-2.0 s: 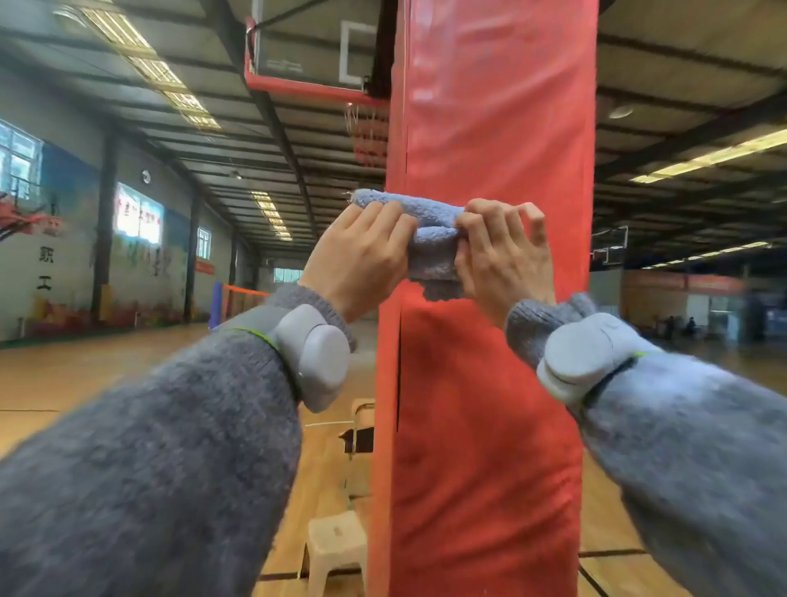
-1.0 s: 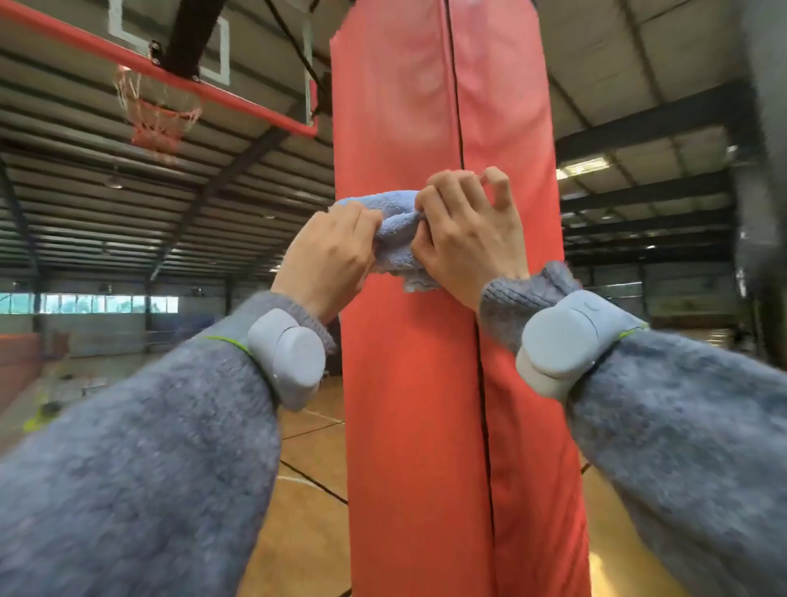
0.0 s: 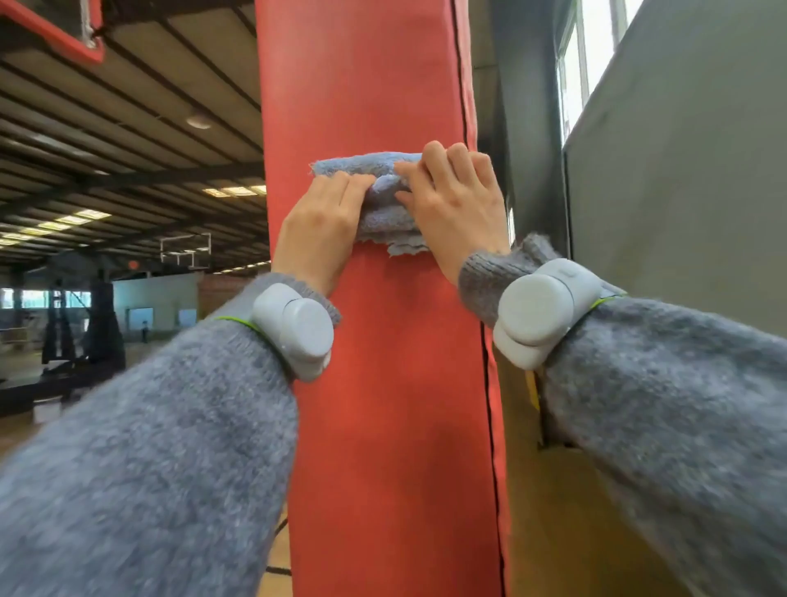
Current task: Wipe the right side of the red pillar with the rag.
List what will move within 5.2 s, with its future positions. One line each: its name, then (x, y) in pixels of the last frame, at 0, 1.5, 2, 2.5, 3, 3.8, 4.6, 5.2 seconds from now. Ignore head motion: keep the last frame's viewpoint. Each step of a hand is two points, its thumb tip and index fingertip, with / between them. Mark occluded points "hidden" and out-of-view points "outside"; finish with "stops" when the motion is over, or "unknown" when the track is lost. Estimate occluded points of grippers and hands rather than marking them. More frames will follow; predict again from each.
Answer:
light blue rag: (386, 197) (382, 237) (347, 165) (348, 235) (363, 358) (351, 356) (364, 511) (367, 508)
left hand: (348, 197)/(357, 179) (342, 243)/(365, 226) (312, 174)/(334, 174) (309, 240)/(330, 229) (318, 372)/(343, 349) (309, 382)/(340, 366) (321, 512)/(348, 499) (321, 521)/(353, 500)
right hand: (406, 178)/(412, 164) (422, 222)/(409, 206) (389, 156)/(380, 154) (386, 219)/(381, 220) (400, 345)/(395, 346) (368, 340)/(376, 319) (377, 516)/(394, 503) (386, 521)/(392, 490)

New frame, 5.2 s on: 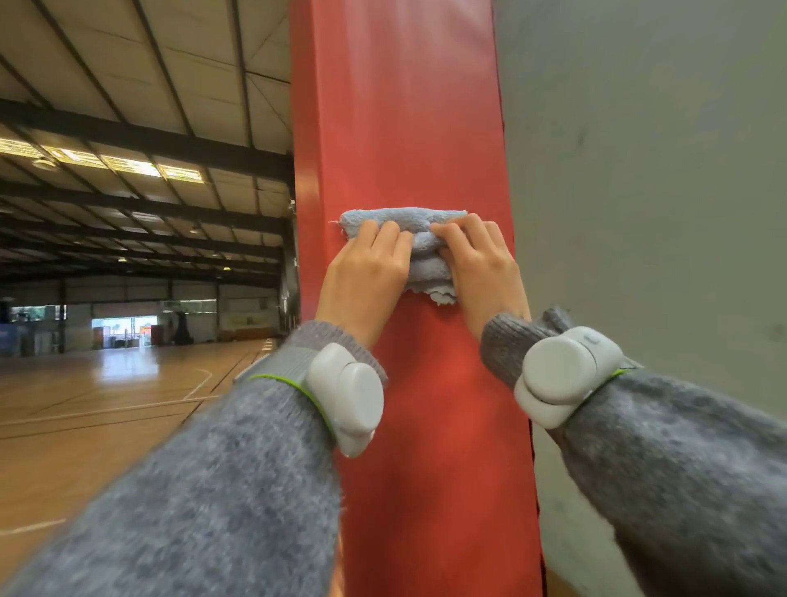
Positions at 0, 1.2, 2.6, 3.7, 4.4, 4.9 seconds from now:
light blue rag: (422, 247) (422, 303) (494, 246) (439, 276) (430, 348) (405, 330)
left hand: (385, 253)/(398, 253) (383, 302)/(396, 298) (463, 255)/(459, 272) (399, 299)/(410, 294) (384, 359)/(392, 362) (364, 337)/(375, 332)
right hand: (445, 251)/(434, 240) (447, 311)/(437, 291) (503, 244)/(505, 241) (463, 279)/(454, 261) (468, 350)/(459, 342) (442, 323)/(438, 319)

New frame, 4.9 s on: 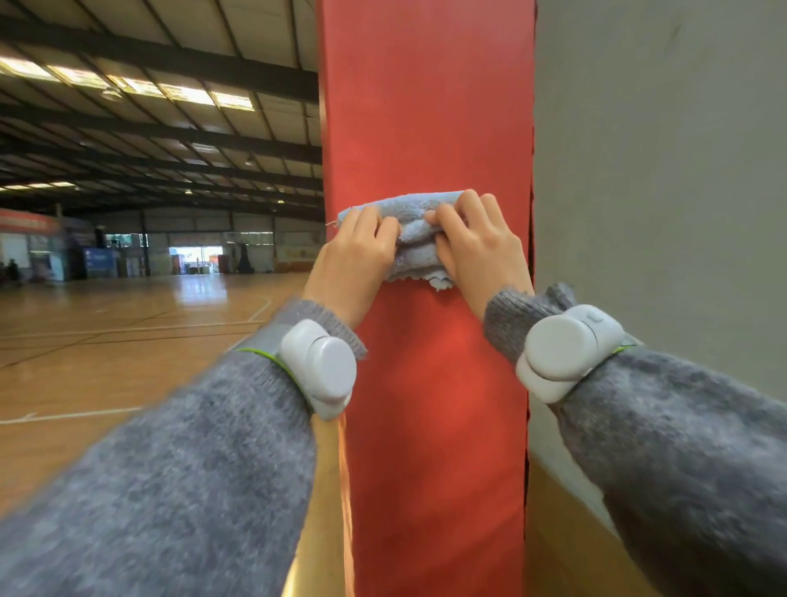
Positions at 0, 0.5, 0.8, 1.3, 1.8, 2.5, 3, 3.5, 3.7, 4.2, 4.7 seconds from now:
light blue rag: (413, 234) (416, 275) (403, 221) (404, 254) (410, 233) (415, 365) (416, 365) (448, 302) (453, 332) (488, 316) (495, 310)
left hand: (375, 241)/(382, 233) (376, 279)/(380, 290) (361, 247)/(367, 236) (367, 266)/(373, 260) (375, 240)/(385, 232) (370, 362)/(383, 351) (371, 368)/(382, 353) (422, 302)/(424, 281) (434, 323)/(434, 300) (460, 313)/(455, 294) (468, 297)/(468, 278)
right hand: (450, 229)/(445, 223) (458, 276)/(449, 267) (435, 220)/(430, 211) (442, 250)/(438, 246) (446, 229)/(446, 223) (442, 362)/(442, 364) (444, 370)/(449, 376) (481, 290)/(474, 283) (481, 335)/(486, 339) (509, 300)/(503, 285) (537, 298)/(524, 288)

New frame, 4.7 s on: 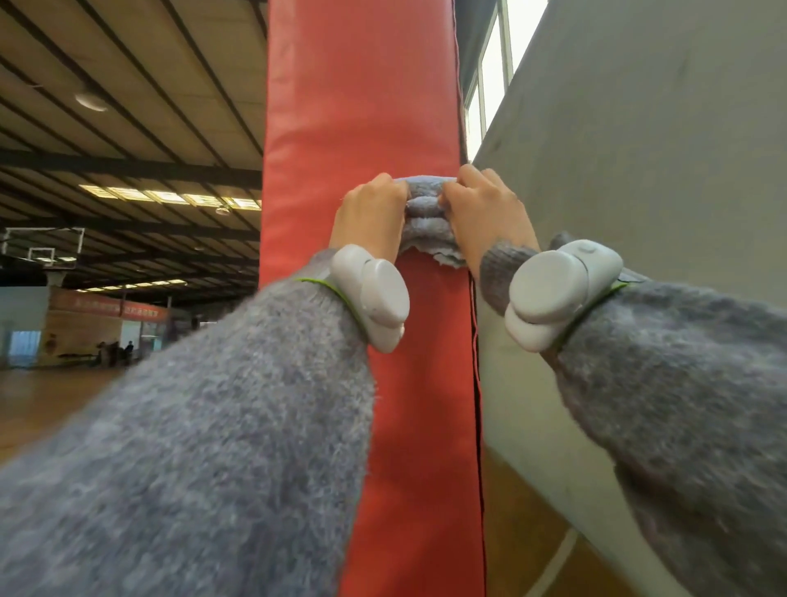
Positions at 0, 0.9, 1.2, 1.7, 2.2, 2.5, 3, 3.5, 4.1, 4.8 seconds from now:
light blue rag: (424, 214) (428, 353) (430, 414) (409, 275) (401, 281) (394, 324) (384, 411) (361, 306) (340, 257) (320, 393)
left hand: (388, 192)/(396, 185) (394, 347)/(400, 335) (386, 446)/(400, 428) (368, 253)/(375, 242) (359, 266)/(369, 255) (344, 345)/(361, 328) (342, 432)/(355, 415) (323, 297)/(332, 286) (303, 242)/(313, 227) (276, 418)/(288, 403)
right hand: (459, 186)/(453, 190) (468, 360)/(464, 360) (471, 427)/(466, 422) (437, 245)/(433, 244) (437, 306)/(433, 294) (431, 352)/(424, 342) (429, 416)/(418, 416) (392, 325)/(387, 319) (373, 266)/(367, 266) (354, 389)/(348, 397)

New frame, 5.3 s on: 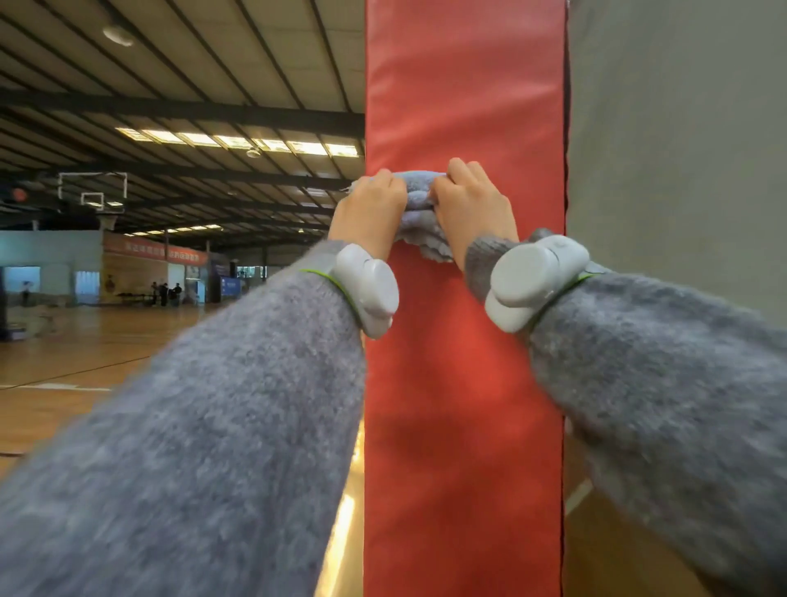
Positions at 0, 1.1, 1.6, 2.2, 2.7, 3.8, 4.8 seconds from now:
light blue rag: (417, 209) (405, 333) (403, 455) (404, 549) (457, 349) (501, 470) (514, 508)
left hand: (386, 184)/(389, 172) (368, 347)/(378, 333) (377, 461)/(382, 448) (352, 579)/(375, 558) (424, 337)/(427, 323) (468, 464)/(464, 470) (464, 530)/(489, 510)
right hand: (443, 212)/(444, 211) (442, 337)/(434, 337) (448, 446)/(434, 452) (454, 533)/(440, 549) (491, 338)/(496, 349) (532, 456)/(533, 461) (547, 506)/(540, 494)

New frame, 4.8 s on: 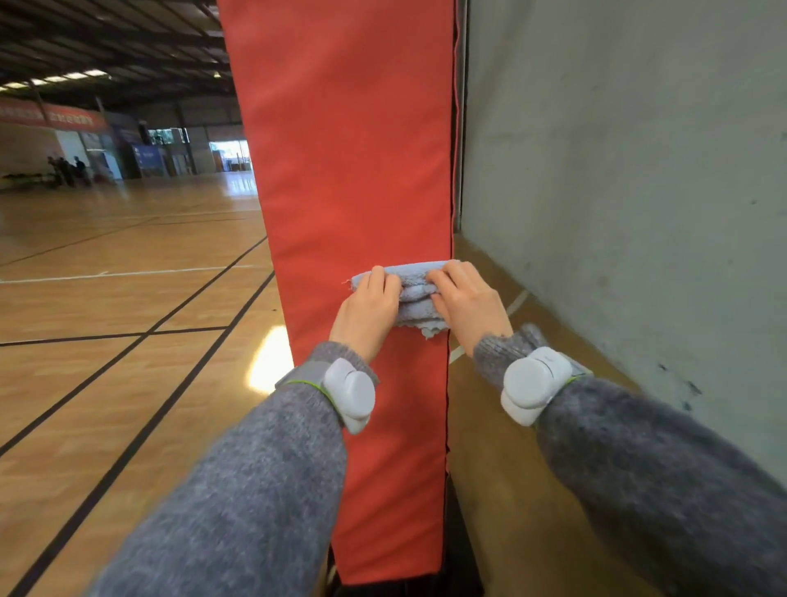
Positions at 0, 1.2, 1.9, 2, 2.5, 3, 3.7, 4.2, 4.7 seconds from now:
light blue rag: (413, 294) (394, 264) (389, 367) (388, 380) (361, 287) (350, 380) (343, 332) (347, 389) (362, 441)
left hand: (377, 319)/(390, 295) (366, 264)/(377, 255) (367, 370)/(376, 365) (364, 381)/(375, 375) (335, 290)/(343, 267) (330, 388)/(336, 376) (317, 331)/(327, 317) (326, 388)/(334, 379) (336, 440)/(343, 443)
right hand: (440, 289)/(433, 280) (417, 253)/(404, 248) (406, 355)/(396, 352) (406, 367)/(396, 366) (390, 277)/(377, 264) (368, 365)/(359, 359) (380, 311)/(360, 317) (373, 366)/(359, 375) (382, 426)/(376, 434)

